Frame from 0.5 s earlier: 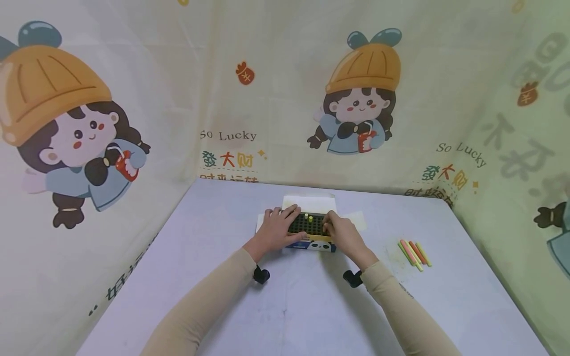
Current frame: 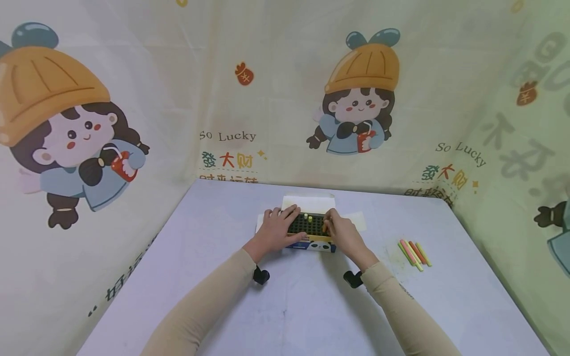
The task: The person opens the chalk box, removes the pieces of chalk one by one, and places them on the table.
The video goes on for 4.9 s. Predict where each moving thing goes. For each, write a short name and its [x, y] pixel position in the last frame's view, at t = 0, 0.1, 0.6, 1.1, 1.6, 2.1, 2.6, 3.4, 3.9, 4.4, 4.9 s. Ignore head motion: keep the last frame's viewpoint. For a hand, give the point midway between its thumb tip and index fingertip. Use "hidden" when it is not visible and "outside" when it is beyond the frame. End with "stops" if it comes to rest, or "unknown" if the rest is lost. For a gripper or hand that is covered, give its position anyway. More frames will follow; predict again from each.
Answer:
orange chalk stick: [325, 227] [325, 227] [325, 226] [326, 224] [333, 225] [348, 224] [366, 227] hidden hidden hidden hidden
right hand: [325, 224] [325, 223] [326, 221] [329, 216] [332, 211] [345, 208] [365, 212] [384, 232] [392, 240] [397, 238] [398, 243]

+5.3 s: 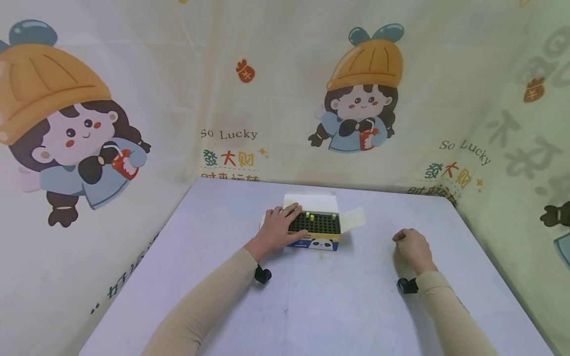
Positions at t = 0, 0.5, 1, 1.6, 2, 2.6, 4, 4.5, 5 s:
yellow chalk stick: [312, 218] [312, 218] [312, 218] [312, 218] [312, 217] [312, 217] [312, 216] [314, 214] [321, 209]
right hand: [402, 244] [402, 242] [395, 215] [338, 197] [309, 212] [312, 220] [312, 213] [316, 205] [323, 197]

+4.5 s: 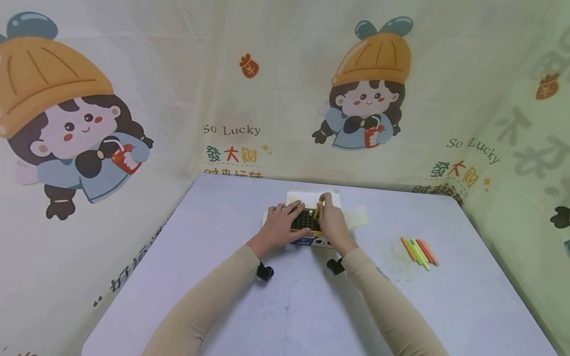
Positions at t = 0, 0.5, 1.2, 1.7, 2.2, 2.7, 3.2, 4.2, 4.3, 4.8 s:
yellow chalk stick: [317, 212] [325, 207] [366, 202] [382, 217] [398, 231] hidden hidden hidden hidden [405, 251]
right hand: [319, 203] [327, 195] [370, 190] [394, 212] [401, 231] [403, 241] [403, 244] [382, 202] [369, 197] [321, 210]

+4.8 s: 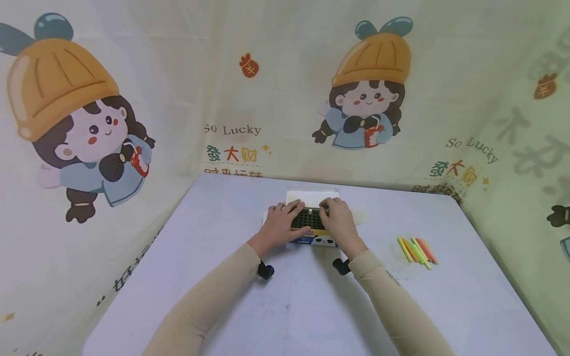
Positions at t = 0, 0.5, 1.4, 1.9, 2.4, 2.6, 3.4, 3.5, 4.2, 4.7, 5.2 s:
pale yellow chalk stick: [310, 210] [310, 210] [311, 211] [311, 210] [314, 209] [315, 209] [320, 205] [325, 205] hidden hidden [398, 235]
right hand: [321, 209] [311, 214] [311, 213] [311, 212] [314, 210] [315, 209] [324, 198] [328, 194] [365, 195] [390, 215] [402, 236]

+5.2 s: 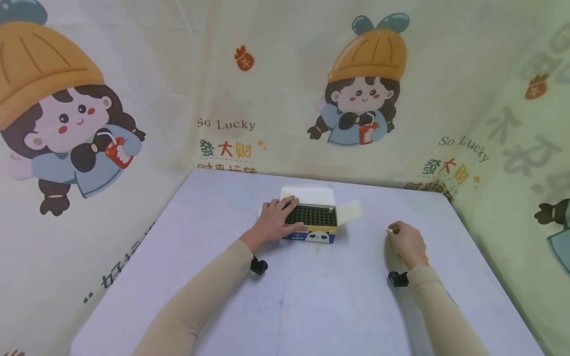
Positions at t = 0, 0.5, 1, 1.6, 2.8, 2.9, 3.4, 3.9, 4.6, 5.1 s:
pale yellow chalk stick: [390, 231] hidden hidden hidden [396, 248] stops
right hand: [394, 233] [394, 240] [393, 241] [373, 196] [330, 212] [330, 212] [330, 211] [331, 207] [335, 200] [342, 191]

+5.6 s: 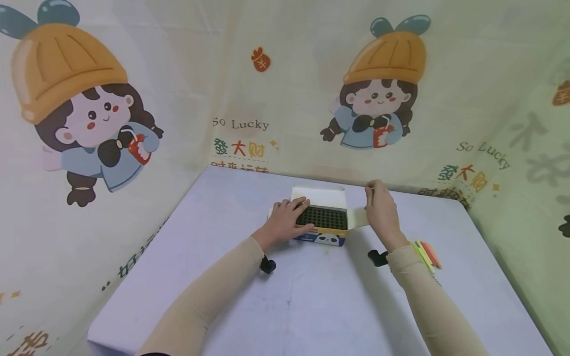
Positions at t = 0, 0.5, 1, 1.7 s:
white chalk stick: [369, 202] [393, 202] hidden hidden
right hand: [370, 188] [390, 200] [393, 229] [401, 242]

